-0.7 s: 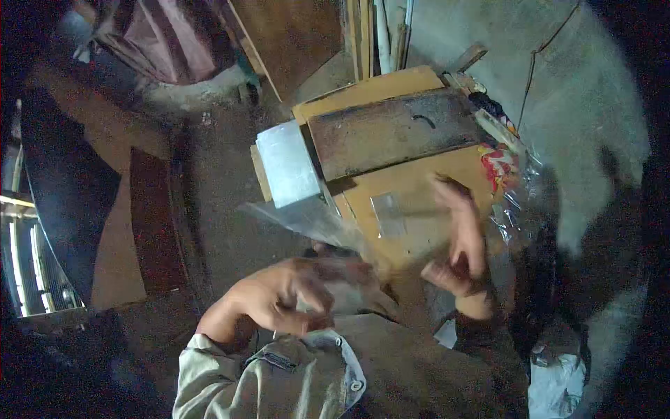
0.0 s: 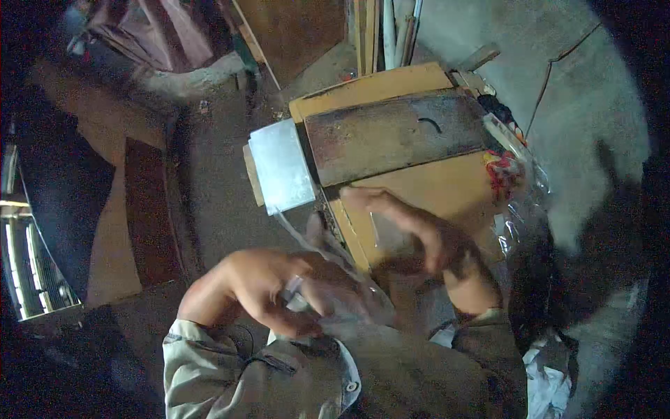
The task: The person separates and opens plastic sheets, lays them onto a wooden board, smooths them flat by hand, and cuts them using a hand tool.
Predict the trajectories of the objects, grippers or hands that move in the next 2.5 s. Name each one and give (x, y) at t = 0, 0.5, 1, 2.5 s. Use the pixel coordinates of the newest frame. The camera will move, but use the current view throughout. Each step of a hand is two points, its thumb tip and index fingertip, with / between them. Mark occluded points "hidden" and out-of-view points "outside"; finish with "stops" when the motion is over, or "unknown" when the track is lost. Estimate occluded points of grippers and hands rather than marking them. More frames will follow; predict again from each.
clear plastic sheet: (340, 288) (382, 292) (331, 196) (366, 195)
left hand: (297, 340)/(317, 327) (311, 359)/(357, 355) (282, 142)/(280, 137) (356, 209)/(341, 168)
right hand: (391, 274)/(358, 211) (417, 263)/(345, 235) (408, 187)/(408, 188) (377, 158)/(379, 136)

